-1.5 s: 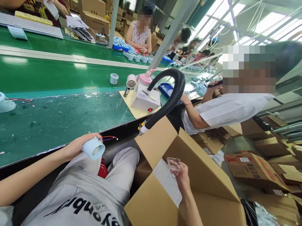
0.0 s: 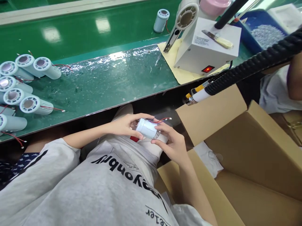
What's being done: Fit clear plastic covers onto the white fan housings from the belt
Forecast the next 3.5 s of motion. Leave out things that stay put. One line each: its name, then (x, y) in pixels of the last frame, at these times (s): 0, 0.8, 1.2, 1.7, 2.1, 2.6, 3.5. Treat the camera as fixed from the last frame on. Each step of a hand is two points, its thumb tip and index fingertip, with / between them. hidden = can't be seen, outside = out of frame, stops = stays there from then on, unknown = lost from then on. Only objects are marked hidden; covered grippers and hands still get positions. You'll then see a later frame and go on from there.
white fan housing with red wires: (147, 128) (146, 132) (146, 134) (166, 115) (174, 108) (169, 120) (157, 139)
clear plastic cover: (158, 132) (158, 135) (157, 138) (168, 124) (171, 117) (173, 129) (169, 146)
left hand: (145, 140)/(156, 120) (140, 145)/(156, 124) (139, 146)/(156, 126) (168, 118)/(172, 106) (187, 107)/(184, 103) (163, 130)/(174, 113) (153, 150)/(163, 129)
right hand: (149, 140)/(152, 129) (157, 137)/(155, 127) (160, 129)/(152, 131) (173, 115)/(164, 113) (178, 111)/(170, 108) (180, 115)/(168, 120) (158, 153)/(163, 138)

